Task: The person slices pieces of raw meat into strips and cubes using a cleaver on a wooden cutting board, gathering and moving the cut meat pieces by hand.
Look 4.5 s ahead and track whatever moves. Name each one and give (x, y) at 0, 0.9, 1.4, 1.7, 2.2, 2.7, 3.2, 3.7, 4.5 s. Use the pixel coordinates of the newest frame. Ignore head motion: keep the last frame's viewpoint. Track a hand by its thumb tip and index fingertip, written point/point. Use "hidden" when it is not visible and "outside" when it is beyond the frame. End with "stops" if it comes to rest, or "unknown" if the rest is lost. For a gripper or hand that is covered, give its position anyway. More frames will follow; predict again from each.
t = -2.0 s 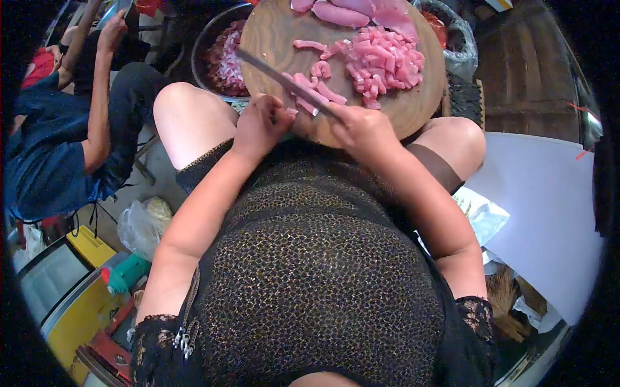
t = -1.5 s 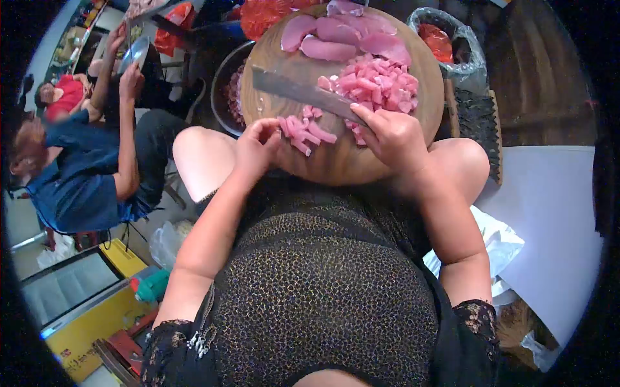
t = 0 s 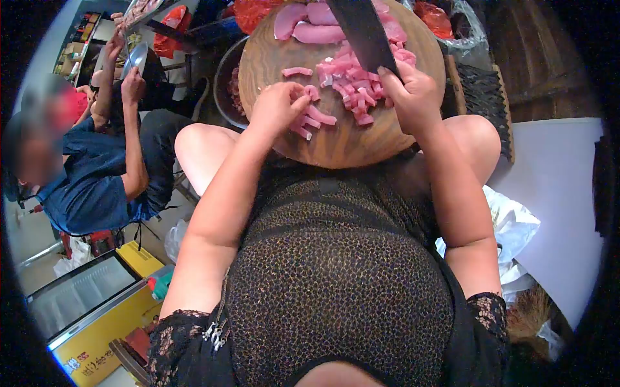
dark steel cleaver: (367, 37) (356, 37) (355, 35) (352, 37) (354, 39) (344, 34) (315, 61) (315, 60) (288, 77)
pink raw meat strip: (323, 116) (323, 116) (323, 116) (325, 118) (309, 82) (300, 71) (296, 78) (292, 81) (295, 85)
left hand: (308, 101)/(302, 92) (312, 120)/(319, 109) (307, 111)/(306, 103) (324, 116)/(318, 108) (311, 87)/(303, 76) (293, 80)/(296, 57) (296, 98)/(286, 77) (289, 69)/(286, 65) (283, 79)/(284, 77)
right hand: (382, 68)/(376, 64) (378, 73)/(374, 67) (379, 73)/(374, 64) (377, 74)/(372, 64) (379, 79)/(373, 65) (372, 76)/(368, 65) (345, 104)/(342, 100) (337, 107)/(336, 103) (318, 104)/(321, 93)

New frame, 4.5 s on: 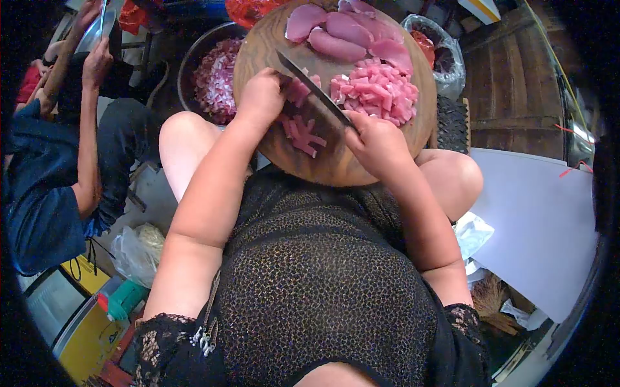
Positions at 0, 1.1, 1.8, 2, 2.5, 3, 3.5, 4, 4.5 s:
dark steel cleaver: (316, 91) (374, 105) (370, 137) (369, 137) (365, 135) (365, 133) (321, 108) (302, 99) (350, 136)
thin raw meat strip: hidden (290, 124) (289, 122) (289, 118) (306, 112) (311, 92) (295, 94) (291, 99) hidden
left hand: (292, 87)/(291, 83) (311, 86)/(308, 75) (282, 136)/(283, 124) (285, 117)/(280, 116) (303, 105)/(306, 97) (310, 101)/(304, 94) (290, 105)/(282, 98) (293, 102)/(288, 97) (299, 119)/(302, 109)
right hand: (349, 129)/(346, 116) (387, 151)/(381, 140) (390, 175)/(388, 170) (388, 175)/(387, 172) (384, 174)/(382, 171) (383, 177)/(379, 168) (356, 154)/(353, 140) (337, 137)/(342, 139) (377, 176)/(374, 170)

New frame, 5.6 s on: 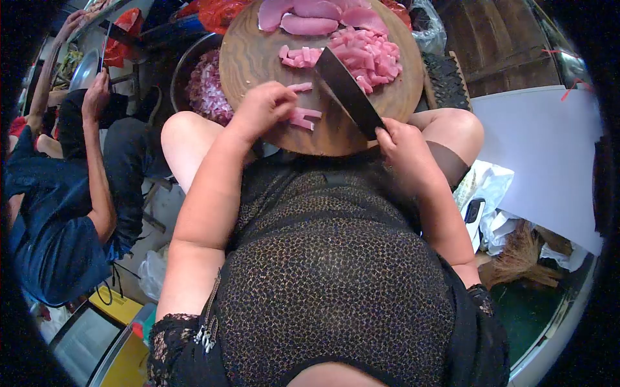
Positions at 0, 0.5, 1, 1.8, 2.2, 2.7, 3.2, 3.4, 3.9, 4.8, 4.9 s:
dark steel cleaver: (351, 95) (349, 95) (348, 94) (349, 95) (350, 95) (350, 94) (349, 95) (351, 93) (315, 95) (318, 73) (328, 80)
small bunch of raw meat strips: (299, 87) (299, 87) (301, 96) (295, 92) (295, 92) (298, 89) (303, 90) (298, 86) (291, 95) (283, 75) (279, 68)
left hand: (289, 101)/(288, 95) (298, 118)/(293, 114) (296, 105)/(300, 92) (276, 83)/(268, 80) (275, 125)/(273, 120) (290, 89)/(288, 81) (299, 88)/(302, 78) (297, 94)/(296, 75) (283, 107)/(278, 96) (283, 88)/(280, 74) (293, 84)/(287, 74)
right hand: (379, 130)/(376, 131) (378, 129)/(375, 129) (378, 130)/(375, 128) (379, 130)/(375, 127) (378, 130)/(374, 128) (379, 130)/(375, 128) (379, 131)/(375, 127) (379, 132)/(375, 130) (349, 134)/(346, 123) (348, 112)/(346, 103) (358, 121)/(354, 109)

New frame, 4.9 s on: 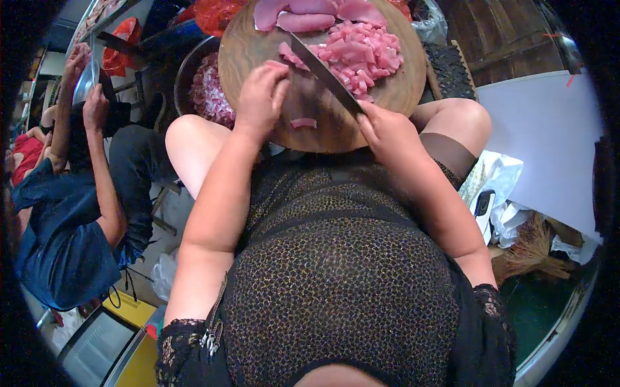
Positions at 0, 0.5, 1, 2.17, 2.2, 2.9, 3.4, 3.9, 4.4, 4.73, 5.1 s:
dark steel cleaver: (326, 76) (321, 95) (309, 118) (351, 51) (351, 50) (352, 68) (343, 95) (337, 102) (374, 37) (417, 18) (403, 24)
small bunch of raw meat strips: (277, 67) (273, 74) (273, 74) (283, 75) (286, 76) (304, 102) (301, 114) hidden hidden hidden hidden
raw meat strip with white tip: (303, 123) (294, 105) (296, 102) hidden hidden hidden hidden hidden hidden hidden hidden
left hand: (292, 82)/(286, 72) (299, 110)/(282, 106) (295, 110)/(287, 108) (282, 86)/(270, 87) (284, 85)/(273, 87) (311, 112)/(306, 97) (307, 120)/(291, 120) (303, 120)/(294, 114) (341, 77)/(337, 61) (355, 56)/(351, 48) (332, 62)/(334, 59)
right hand: (359, 116)/(355, 104) (359, 138)/(351, 123) (346, 147)/(347, 140) (380, 81)/(375, 89) (379, 81)/(373, 89) (386, 107)/(369, 95) (386, 128)/(366, 116) (381, 129)/(361, 121) (396, 86)/(382, 66) (420, 56)/(412, 46) (412, 64)/(404, 58)

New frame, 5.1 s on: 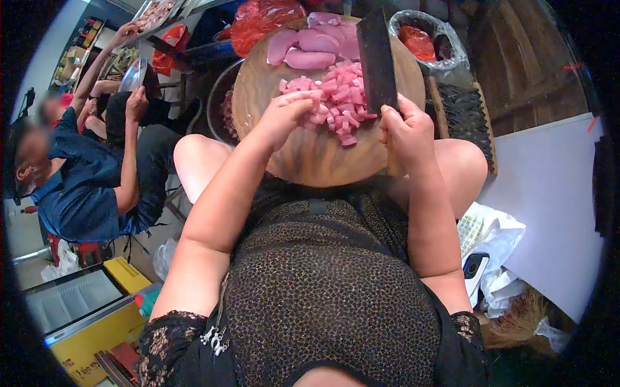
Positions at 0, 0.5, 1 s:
left hand: (311, 101)/(320, 98) (299, 125)/(299, 112) (294, 87)/(295, 80)

